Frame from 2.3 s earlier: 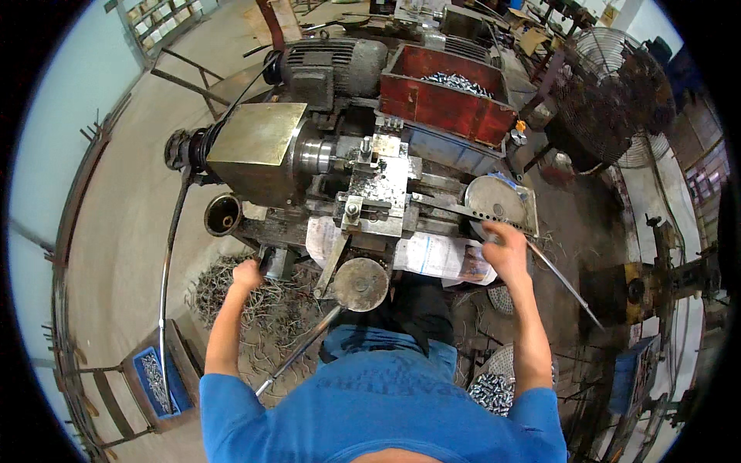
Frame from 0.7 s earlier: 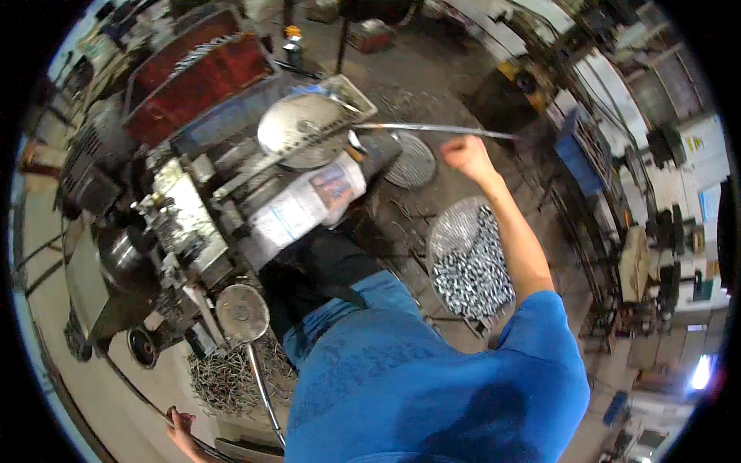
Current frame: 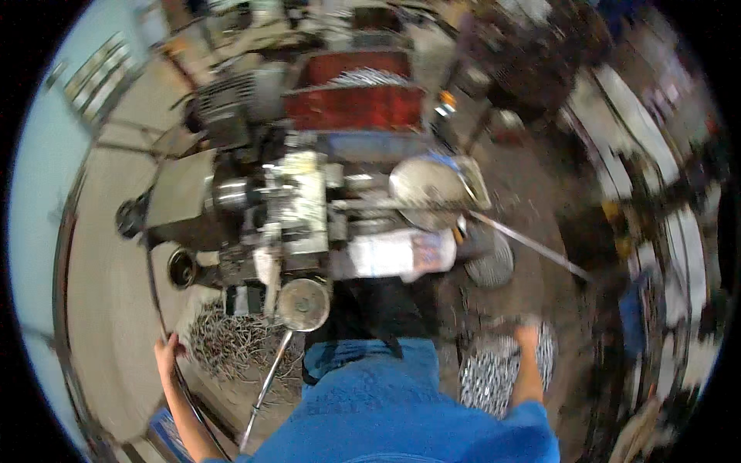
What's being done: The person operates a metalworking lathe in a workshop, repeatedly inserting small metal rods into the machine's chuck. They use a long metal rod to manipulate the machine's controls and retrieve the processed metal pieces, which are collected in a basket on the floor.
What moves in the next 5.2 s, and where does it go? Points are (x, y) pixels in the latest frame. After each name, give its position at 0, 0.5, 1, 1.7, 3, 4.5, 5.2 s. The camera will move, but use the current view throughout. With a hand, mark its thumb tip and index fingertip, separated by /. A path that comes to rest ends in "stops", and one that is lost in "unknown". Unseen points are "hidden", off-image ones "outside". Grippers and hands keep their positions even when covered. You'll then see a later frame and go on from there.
long bent steel collet lever: (156, 307) (136, 357) (136, 357) (136, 357) (128, 336) (134, 310) (134, 310)
steel cross-slide lever with round hub: (266, 388) (266, 388) (266, 388) (266, 388) (266, 388) (263, 371) (266, 379)
long steel carriage feed lever with disc: (535, 244) (535, 244) (535, 244) (535, 244) hidden (475, 277) (493, 264)
steel lathe carriage with tool posts: (299, 206) (299, 206) (299, 206) (299, 206) (299, 206) (282, 208) (289, 207)
small cylindrical metal workpiece: hidden (490, 282) (305, 279) (287, 277) (255, 191) stops
left hand: (173, 333)/(175, 337) (192, 310)/(189, 300) (299, 273)/(318, 286) (285, 270)/(286, 276) (136, 362)/(136, 358) (282, 368)/(280, 355) (287, 373)/(285, 361)
right hand: (514, 330)/(519, 331) (493, 289)/(489, 282) (335, 307)/(308, 291) (315, 301)/(293, 285) (264, 203)/(263, 193) (482, 328)/(491, 323) (512, 300)/(520, 292)

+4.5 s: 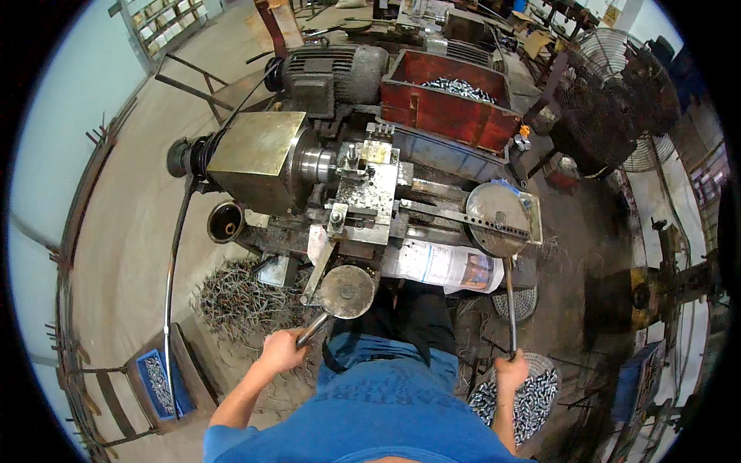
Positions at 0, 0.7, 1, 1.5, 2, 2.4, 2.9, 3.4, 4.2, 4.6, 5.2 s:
long bent steel collet lever: (175, 243) (175, 243) (175, 243) (175, 243) (175, 243) (180, 257) (189, 252) (189, 243) stops
long steel carriage feed lever with disc: (512, 310) (529, 302) (567, 289) stops
small cylindrical metal workpiece: hidden hidden hidden hidden hidden hidden hidden hidden hidden (528, 344) (418, 267)
left hand: (306, 346)/(308, 333) (310, 353)/(310, 340) (273, 283)/(264, 277) (279, 267)/(269, 274) (232, 255)/(227, 248) (194, 285)/(181, 290) (203, 289)/(197, 296) (193, 285)/(194, 285) (202, 276)/(200, 277) (224, 249)/(220, 233) (418, 276)/(413, 262)
right hand: (503, 360)/(512, 357) (535, 342)/(545, 337) (554, 292)/(575, 277) (500, 328)/(506, 317) (396, 205)/(389, 179) (340, 186)/(342, 178) (352, 178)/(356, 169) (511, 214)/(514, 184) (511, 371)/(515, 375) (509, 354)/(516, 346) (405, 309)/(413, 303)

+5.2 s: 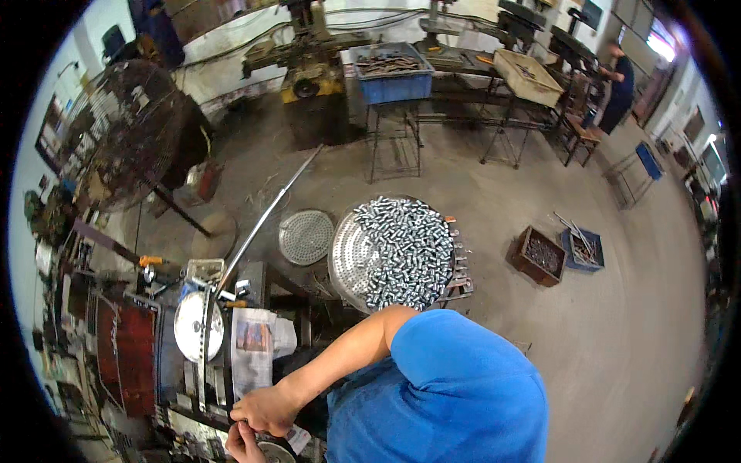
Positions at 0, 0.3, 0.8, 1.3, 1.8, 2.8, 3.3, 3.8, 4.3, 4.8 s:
long steel carriage feed lever with disc: (271, 208) (271, 208) (271, 208) (271, 208) (271, 208) (271, 208) (267, 213) (286, 276) (281, 307) (265, 223)
steel lathe carriage with tool posts: (203, 438) (203, 438) (203, 438) (203, 438) (203, 438) (203, 438) (203, 438) (199, 450) (203, 443) (210, 422)
small cylindrical metal workpiece: (235, 420) (235, 417) (249, 459) (203, 457) (192, 454) outside stops
left hand: (241, 422)/(237, 417) (242, 419)/(241, 416) (251, 461)/(260, 462) outside outside outside outside outside outside outside
right hand: (273, 427)/(267, 420) (268, 428)/(265, 419) (281, 454)/(268, 457) (219, 450)/(210, 454) (207, 451)/(202, 450) (197, 399)/(184, 403) (280, 224)/(260, 213) (326, 274)/(320, 263) (329, 312)/(327, 300) (272, 227)/(252, 211)

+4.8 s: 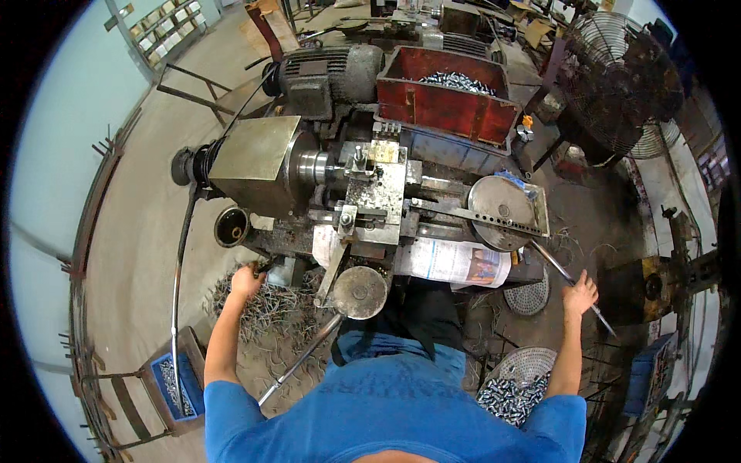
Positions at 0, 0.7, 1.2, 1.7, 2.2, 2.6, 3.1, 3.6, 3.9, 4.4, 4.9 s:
long bent steel collet lever: (181, 249) (181, 249) (181, 249) (203, 252) (194, 244) (182, 251) (179, 261) (187, 259) (195, 257) stops
small cylindrical metal workpiece: hidden hidden hidden hidden hidden hidden (508, 363) (404, 268) (353, 266) (347, 279) (334, 172)
left hand: (265, 274)/(255, 269) (278, 282)/(267, 277) (174, 293)/(169, 294) (216, 301)/(205, 304) (203, 290)/(200, 288) (195, 284)/(199, 281) (197, 299)/(192, 296) (320, 249)/(329, 247) (329, 257)/(351, 250) (348, 274)/(348, 286) (212, 276)/(205, 266)
right hand: (570, 289)/(586, 270) (499, 247)/(500, 225) (336, 189)/(335, 184) (342, 191)/(343, 183) (461, 131)/(462, 93) (559, 345)/(564, 339) (505, 365)/(508, 366) (389, 298)/(388, 290) (365, 305)/(361, 296) (369, 308)/(355, 289) (355, 195)/(347, 182)

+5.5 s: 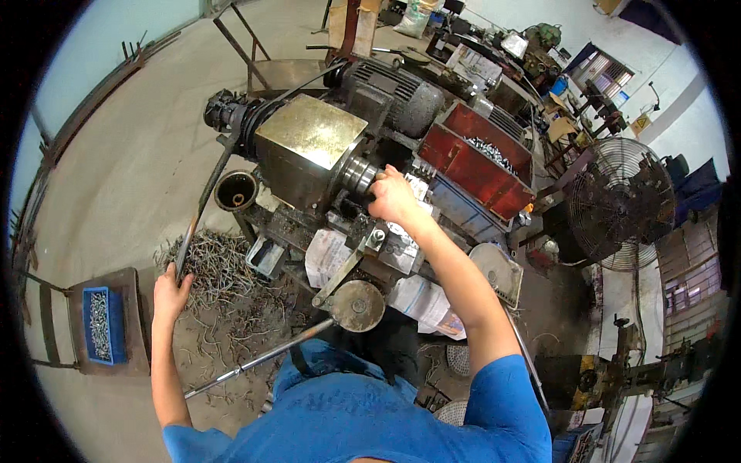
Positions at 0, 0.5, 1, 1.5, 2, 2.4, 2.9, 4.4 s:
long bent steel collet lever: (196, 220) (162, 192) hidden hidden hidden (179, 191) stops
steel cross-slide lever with round hub: (259, 359) (259, 359) (259, 359) (259, 359) (259, 359) (259, 359) (274, 342) (264, 352)
long steel carriage feed lever with disc: (528, 359) (528, 359) (528, 359) (528, 359) (528, 359) (528, 359) (490, 364) (544, 360)
left hand: (189, 275)/(175, 271) (121, 246)/(120, 234) (359, 279)/(363, 271) (379, 294)/(380, 288) (248, 244)/(244, 242) (262, 340)/(263, 324) (286, 350)/(285, 343) (251, 259)/(243, 246)
right hand: (376, 205)/(376, 195) (358, 205)/(366, 200) (456, 279)/(466, 271) (499, 351)/(507, 350) (487, 369)/(499, 358) (519, 378)/(536, 363) (479, 408)/(487, 407) (463, 375)/(477, 364)

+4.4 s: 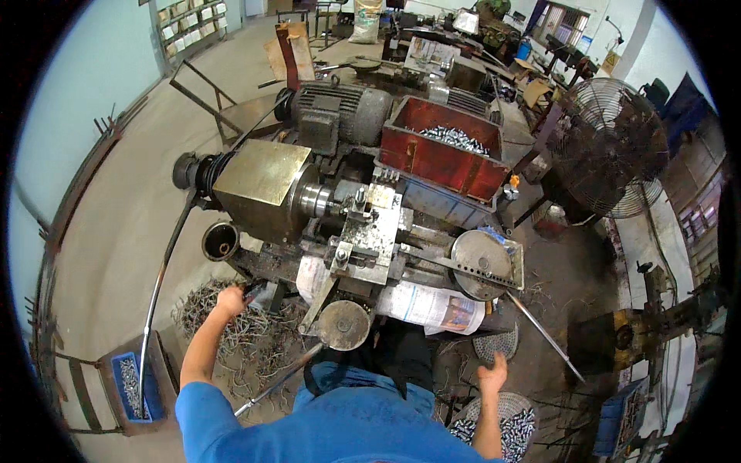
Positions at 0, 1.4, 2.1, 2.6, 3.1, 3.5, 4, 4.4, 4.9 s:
long bent steel collet lever: (166, 257) (181, 263) (191, 258) (173, 258) (173, 263) (185, 275) stops
small cylindrical metal workpiece: (335, 205) (334, 201) (457, 124) hidden hidden hidden hidden hidden hidden
small cylindrical metal workpiece: hidden hidden hidden hidden hidden (495, 366) (362, 306) (352, 295) (327, 275)
left hand: (251, 299)/(242, 289) (182, 303)/(172, 313) (197, 302)/(196, 304) (182, 292)/(183, 293) (180, 295)/(179, 298) (230, 300)/(231, 287) (355, 300)/(364, 318) (352, 291)/(347, 305) (325, 275)/(325, 288)
right hand: (483, 368)/(496, 353) (336, 222)/(338, 215) (455, 170)/(456, 136) (526, 389)/(532, 381) (492, 419)/(497, 420) (497, 373)/(497, 365) (378, 337)/(363, 315) (366, 327)/(352, 305) (346, 310)/(329, 290)

